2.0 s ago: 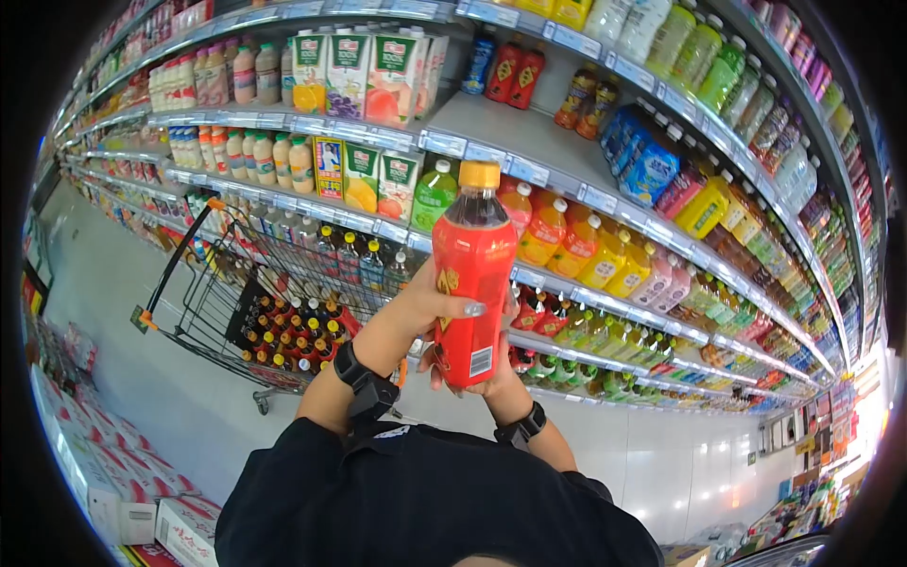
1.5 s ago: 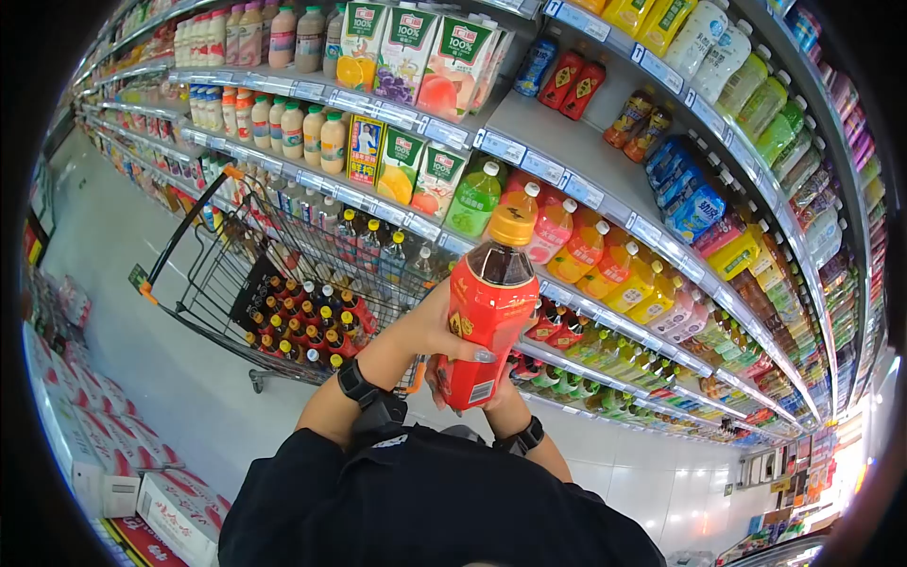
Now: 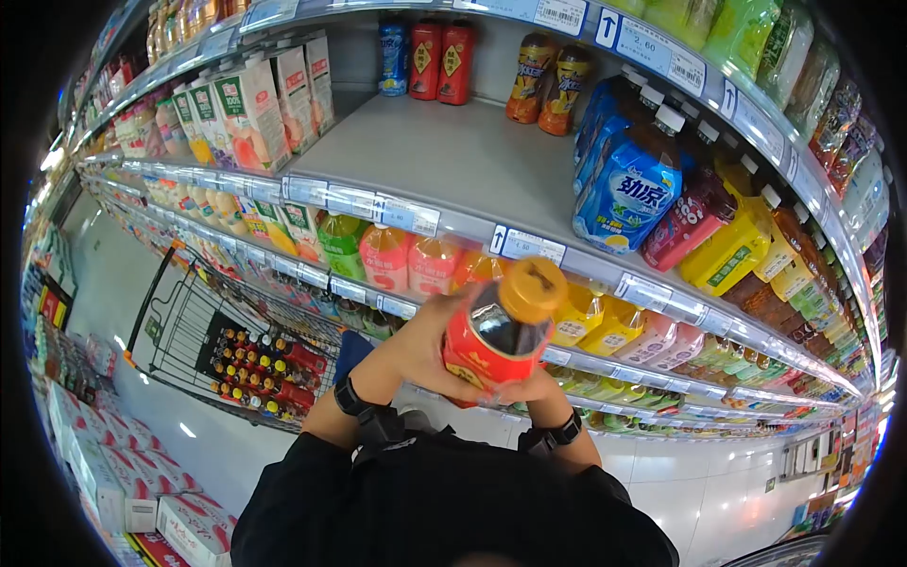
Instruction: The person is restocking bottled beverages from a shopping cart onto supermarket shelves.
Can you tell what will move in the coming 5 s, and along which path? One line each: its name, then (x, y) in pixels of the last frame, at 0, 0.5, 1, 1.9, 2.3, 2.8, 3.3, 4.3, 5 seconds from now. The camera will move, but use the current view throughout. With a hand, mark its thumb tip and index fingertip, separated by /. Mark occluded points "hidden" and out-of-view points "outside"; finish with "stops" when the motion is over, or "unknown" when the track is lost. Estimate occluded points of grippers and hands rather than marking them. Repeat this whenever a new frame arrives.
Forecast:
red-label drink bottle with orange cap: (496, 337) (489, 333) (447, 123) (470, 76) (482, 77) (482, 86) (484, 67) (444, 68) (444, 68)
left hand: (485, 400)/(504, 307) (472, 314)/(499, 273) (454, 157)/(456, 99) (474, 85)/(467, 73) (478, 87)/(461, 83) (475, 80)/(466, 88) (483, 60)/(469, 74) (427, 227)/(435, 259) (285, 385)/(282, 385)
right hand: (486, 400)/(466, 335) (477, 291)/(481, 244) (459, 162)/(480, 123) (459, 105)/(473, 101) (479, 96)/(493, 100) (494, 86)/(502, 86) (478, 87)/(489, 92) (373, 353)/(356, 346) (298, 389)/(291, 376)

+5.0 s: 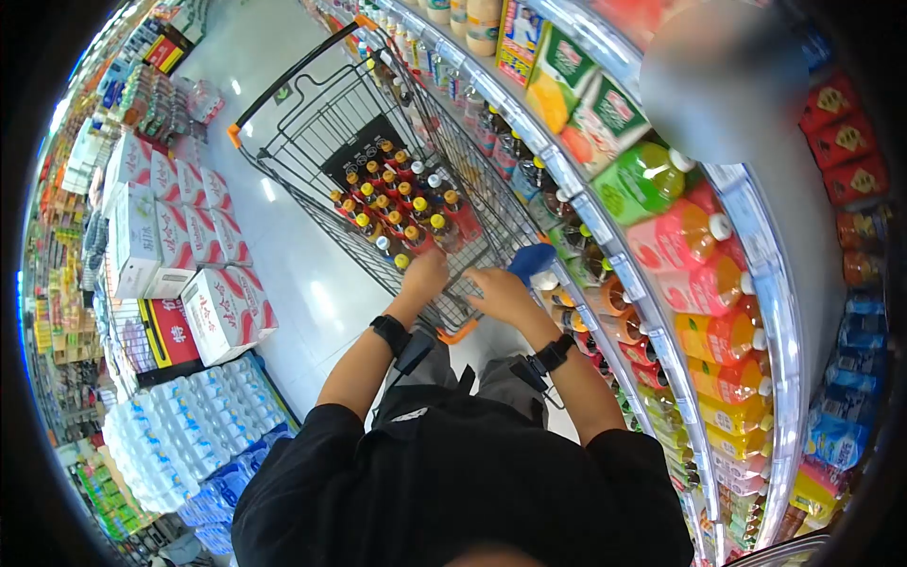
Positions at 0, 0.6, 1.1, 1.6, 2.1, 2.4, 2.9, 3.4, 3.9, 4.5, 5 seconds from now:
yellow-label iced tea bottle: hidden (424, 220) (467, 242) (569, 315) (728, 456) (709, 510) (723, 444) (715, 435) (687, 401) (643, 328) (622, 330)
left hand: (445, 266)/(440, 262) (415, 230)/(419, 220) (453, 258)/(469, 230) (545, 351)/(578, 309) (642, 524)/(704, 475) outside/(720, 514) (637, 532)/(739, 435) (594, 524)/(721, 429) (591, 475)/(687, 372) (591, 418)/(639, 305) (569, 416)/(626, 311)
right hand: (471, 298)/(469, 275) (430, 223)/(438, 212) (454, 248)/(459, 226) (565, 370)/(617, 338) (601, 506)/(662, 446) outside/(613, 464) (576, 523)/(607, 434) (657, 521)/(569, 458) (654, 461)/(664, 421) unknown

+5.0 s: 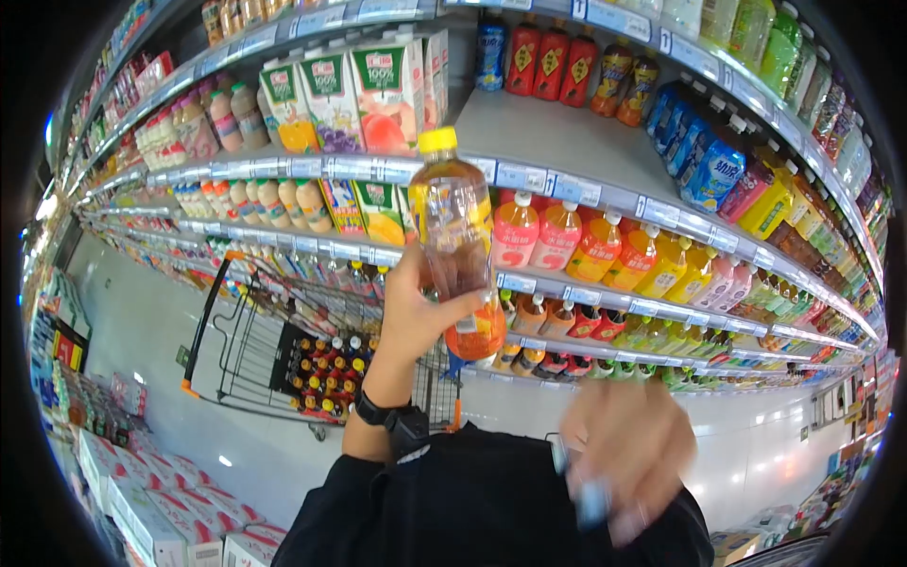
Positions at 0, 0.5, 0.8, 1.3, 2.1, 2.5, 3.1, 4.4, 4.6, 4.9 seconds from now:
yellow-label iced tea bottle: (458, 248) (465, 238) (465, 242) (516, 251) (658, 325) (674, 253) (660, 131) (646, 105) (647, 100) (649, 97)
left hand: (480, 296)/(455, 244) (489, 289)/(460, 242) (488, 285)/(454, 235) (538, 289)/(515, 243) (666, 371)/(667, 322) (682, 299)/(676, 248) (678, 170)/(657, 126) (648, 117)/(639, 104) (659, 115)/(644, 103) (647, 111)/(638, 104)
right hand: (598, 448)/(587, 425) (486, 334)/(480, 286) (493, 333)/(481, 286) (561, 332)/(515, 297) (678, 363)/(623, 354) (648, 290)/(660, 274) (650, 176)/(659, 157) (641, 130)/(644, 123) (634, 128)/(630, 124) (638, 122)/(632, 119)

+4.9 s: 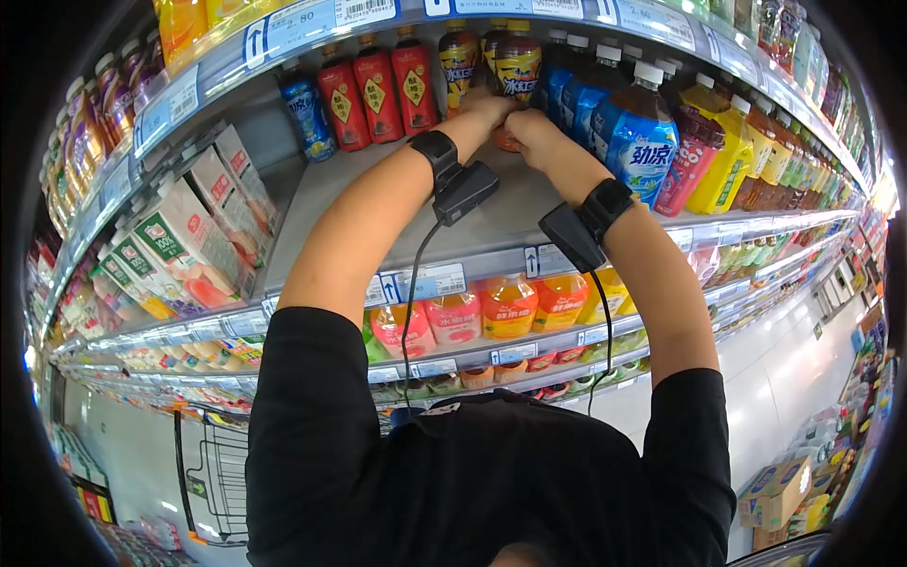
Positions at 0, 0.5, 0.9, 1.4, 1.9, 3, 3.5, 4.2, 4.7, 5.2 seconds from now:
yellow-label iced tea bottle: hidden hidden hidden hidden hidden hidden (350, 517) (356, 517) (330, 501) (391, 489)
left hand: (517, 103)/(504, 97) (505, 88)/(499, 91) (507, 84)/(511, 95) (498, 75)/(510, 87) (491, 66)/(504, 90) (422, 509)/(418, 509) (348, 513)/(341, 511) (358, 519)/(360, 514) (352, 508)/(338, 480) (424, 529)/(410, 488)
right hand: (506, 126)/(497, 124) (495, 108)/(488, 106) (497, 101)/(490, 103) (501, 108)/(495, 113) (490, 118)/(492, 120) (437, 501)/(430, 494) (358, 520)/(352, 508) (358, 519)/(350, 509) (325, 512)/(305, 491) (460, 529)/(452, 485)

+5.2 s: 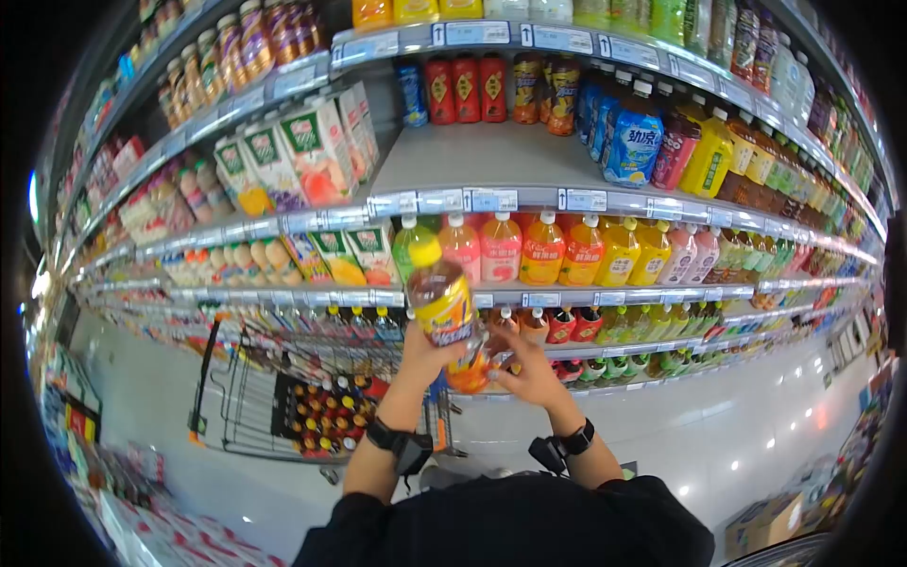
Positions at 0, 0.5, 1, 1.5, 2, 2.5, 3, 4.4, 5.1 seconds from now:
yellow-label iced tea bottle: (446, 315) (516, 302) (524, 307) (540, 320) (540, 317) (543, 318) (562, 320) (589, 336) (597, 326)
left hand: (466, 346)/(463, 311) (537, 335)/(536, 295) (542, 348)/(529, 292) (565, 351)/(559, 300) (564, 356)/(552, 295) (569, 355)/(556, 297) (585, 354)/(574, 298) (605, 364)/(603, 313) (616, 346)/(612, 306)
right hand: (488, 376)/(490, 327) (530, 397)/(555, 335) (530, 398)/(589, 350) (537, 418)/(600, 357) (531, 417)/(594, 356) (530, 421)/(597, 360) (543, 420)/(614, 363) (554, 435)/(632, 386) (558, 425)/(634, 369)

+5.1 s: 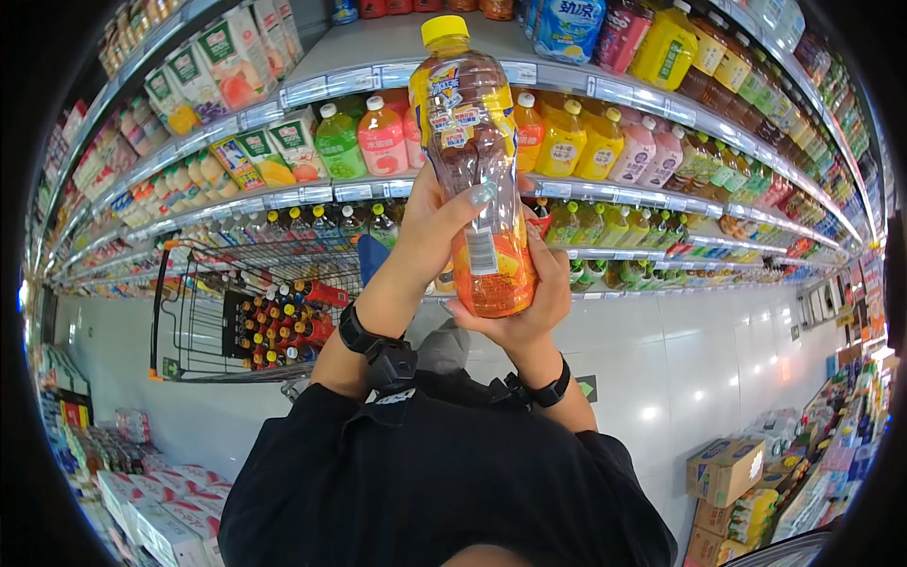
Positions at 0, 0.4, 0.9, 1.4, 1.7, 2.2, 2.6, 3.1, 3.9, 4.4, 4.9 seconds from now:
yellow-label iced tea bottle: (472, 170) (484, 131) (470, 101) (427, 40) outside outside outside outside outside outside hidden
left hand: (488, 189)/(495, 148) (496, 150)/(504, 114) (484, 122)/(489, 90) (440, 42)/(444, 22) (467, 7)/outside outside outside outside outside (426, 13)/(441, 14) (371, 249)/(383, 249)
right hand: (441, 303)/(532, 233) (449, 256)/(535, 192) (442, 224)/(521, 160) (468, 118)/(474, 97) (448, 62)/(474, 24) (453, 14)/outside (458, 2)/outside outside outside (423, 104)/(401, 80) (376, 382)/(354, 384)

